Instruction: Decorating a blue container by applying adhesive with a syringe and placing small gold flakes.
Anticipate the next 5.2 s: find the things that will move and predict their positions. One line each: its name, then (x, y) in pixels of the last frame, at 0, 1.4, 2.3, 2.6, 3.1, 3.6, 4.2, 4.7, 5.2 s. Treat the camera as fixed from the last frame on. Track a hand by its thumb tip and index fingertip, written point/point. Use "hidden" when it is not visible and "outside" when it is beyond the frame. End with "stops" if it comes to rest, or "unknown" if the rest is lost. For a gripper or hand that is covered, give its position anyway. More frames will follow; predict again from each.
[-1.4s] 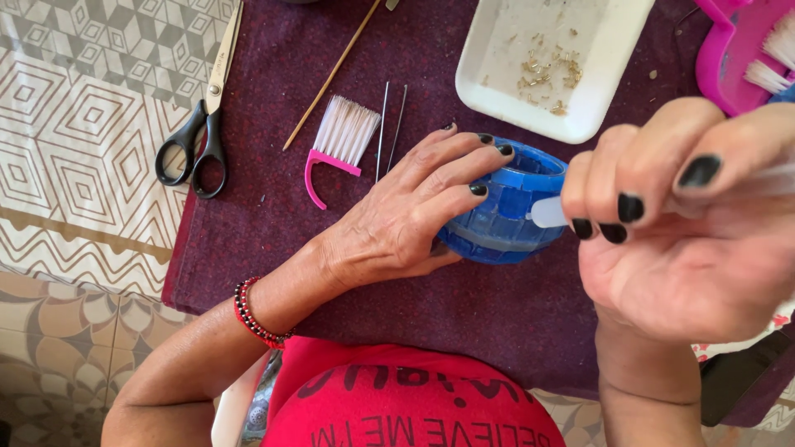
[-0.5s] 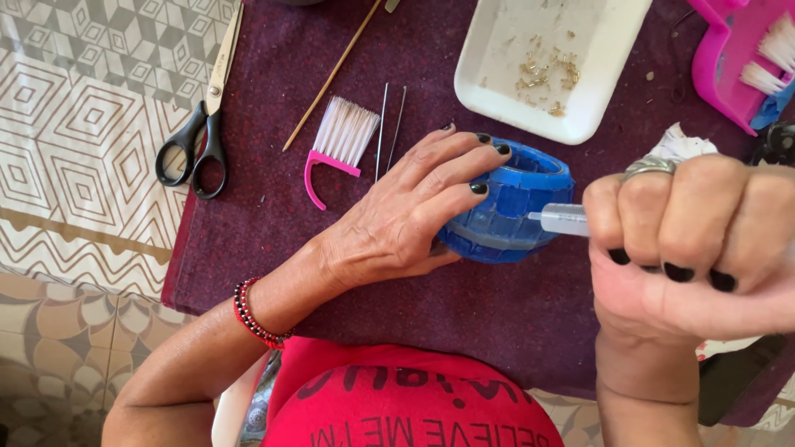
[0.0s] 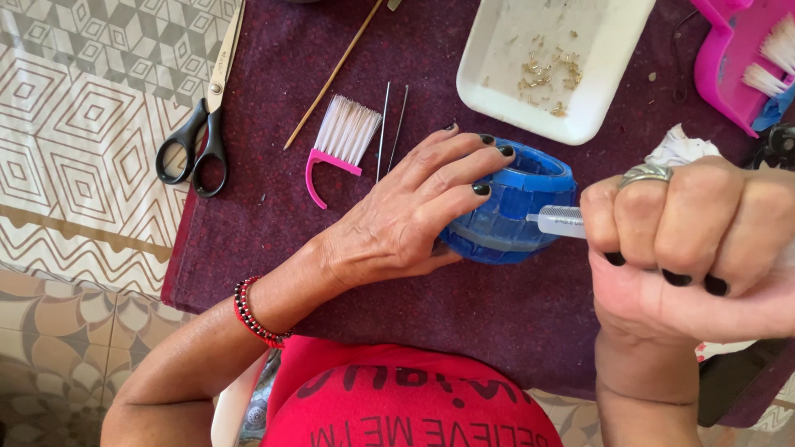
clear plastic syringe: (581, 222) (590, 225) (676, 188) (620, 172) (611, 164) stops
small gold flake: hidden hidden hidden hidden hidden hidden hidden (541, 218) (526, 210)
right hand: (750, 245)/(731, 278) (718, 251)/(733, 286) (682, 154)/(683, 140) (607, 164)/(631, 134) (601, 117)/(600, 102) (520, 57)/(519, 53) (524, 60)/(526, 61) (558, 222)/(543, 206) (545, 220)/(531, 201)

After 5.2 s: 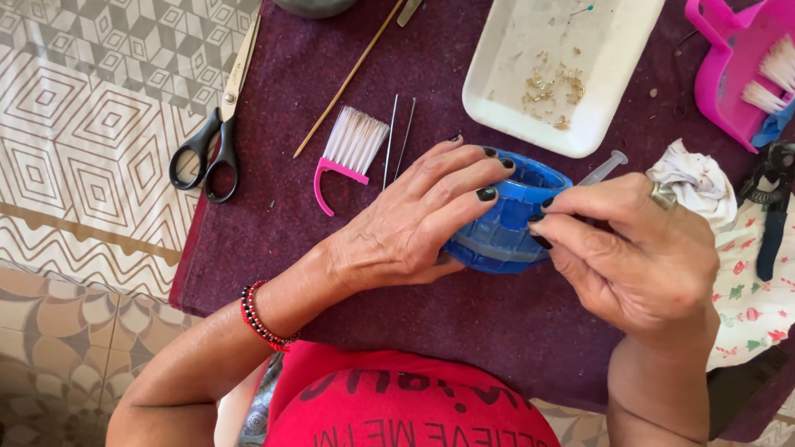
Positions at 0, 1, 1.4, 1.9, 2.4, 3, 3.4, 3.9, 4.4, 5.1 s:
blue mosaic container: (507, 211) (509, 209) (509, 210) (509, 208) (516, 214) (518, 214) (530, 207) (524, 210) (514, 207) (503, 208)
left hand: (486, 248)/(487, 205) (490, 251)/(489, 196) (483, 254)/(487, 196) (483, 248)/(484, 190) (479, 263)/(475, 190) (486, 250)/(477, 162) (487, 250)/(483, 166) (479, 251)/(489, 167) (479, 243)/(494, 165) (473, 254)/(482, 157)
right hand: (548, 233)/(534, 215) (545, 233)/(535, 230) (571, 291)/(559, 236) (570, 242)/(544, 222) (515, 266)/(719, 161) (506, 257)/(704, 209) (512, 255)/(713, 201) (500, 252)/(683, 209) (493, 256)/(656, 204) (529, 296)/(633, 164)

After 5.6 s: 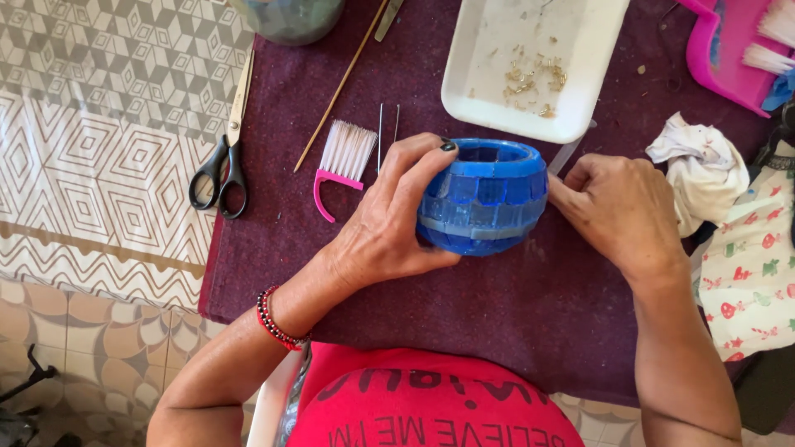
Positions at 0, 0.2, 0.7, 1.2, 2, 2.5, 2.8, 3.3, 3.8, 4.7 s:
clear plastic syringe: (559, 161) (565, 162) (691, 200) (520, 212) (476, 214) (468, 215) (474, 216) (473, 216) (476, 218) (522, 222)
left hand: (468, 244)/(449, 152) (469, 246)/(452, 154) (473, 242)/(456, 163) stops
right hand: (538, 174)/(566, 195) (545, 172)/(562, 208) (689, 198)/(650, 180) (687, 241)/(702, 274) (636, 213)/(639, 244) (596, 249)/(625, 252) (589, 256)/(626, 261) (594, 255)/(630, 266) (610, 244)/(638, 271) (584, 300)/(678, 257)

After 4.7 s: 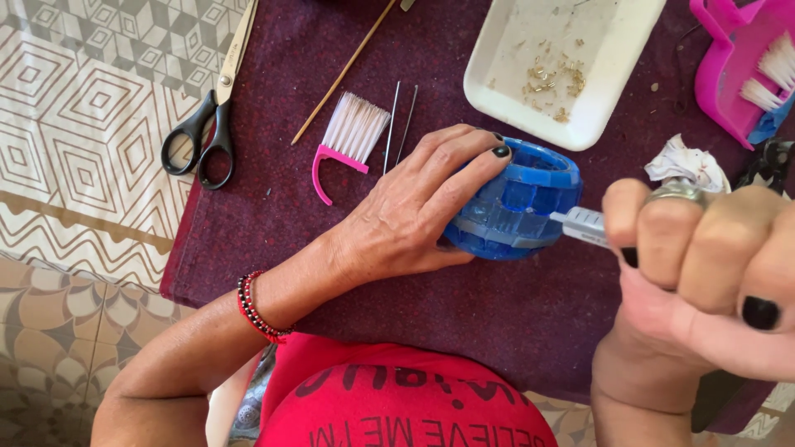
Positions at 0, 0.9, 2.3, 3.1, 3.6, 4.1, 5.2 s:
clear plastic syringe: (604, 230) (592, 218) (580, 198) stops
left hand: (490, 236)/(501, 157) (490, 242)/(504, 164) (479, 248)/(503, 160) (483, 242)/(500, 160) (492, 240)/(504, 165) stops
right hand: (633, 315)/(769, 283) (600, 177)/(621, 149) (508, 40)/(505, 40) (542, 50)/(515, 41) (587, 33)/(604, 44) (624, 57)/outside (576, 43)/(588, 5)

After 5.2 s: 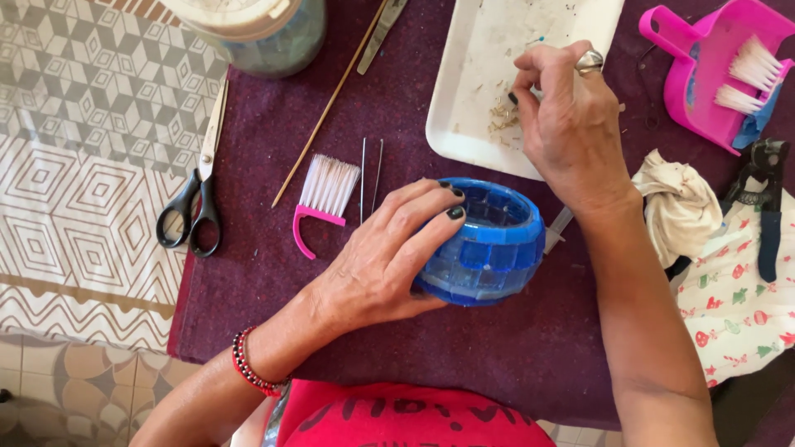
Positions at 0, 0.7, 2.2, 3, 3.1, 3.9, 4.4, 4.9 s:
small gold flake: hidden (485, 259) (488, 255) hidden hidden hidden hidden (470, 252)
left hand: (466, 287)/(456, 220) (461, 283)/(450, 213) (459, 281)/(450, 209) (459, 282)/(450, 208) (459, 282)/(449, 205) (458, 278)/(449, 207) (457, 281)/(446, 202) (457, 283)/(446, 201)
right hand: (530, 86)/(530, 55) (502, 262)/(551, 286) (539, 294)/(569, 308) (501, 307)/(505, 307) (484, 291)/(496, 307) (510, 310)/(495, 278) (503, 273)/(508, 248) (512, 292)/(492, 256)

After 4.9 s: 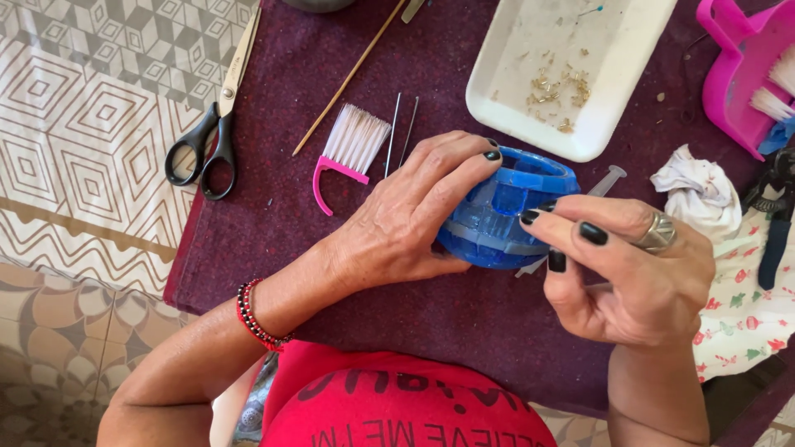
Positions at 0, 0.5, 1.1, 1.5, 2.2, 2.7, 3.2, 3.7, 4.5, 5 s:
blue mosaic container: (508, 209) (508, 207) (515, 219) (514, 214) (512, 217) (511, 222) stops
clear plastic syringe: (596, 190) (596, 190) (596, 190) (596, 190) (582, 220) (571, 228) (546, 245) (537, 242) (521, 249) (518, 249)
left hand: (481, 254)/(493, 162) (483, 255)/(487, 163) (487, 265)/(481, 153) (485, 250)/(494, 161) (479, 261)/(488, 173) (483, 257)/(491, 190) (495, 247)/(499, 187) (499, 252)/(500, 189) stops
right hand: (561, 257)/(538, 221) (537, 304)/(657, 185) (510, 259)/(612, 175) (499, 264)/(594, 167) (562, 218)/(611, 198) unknown

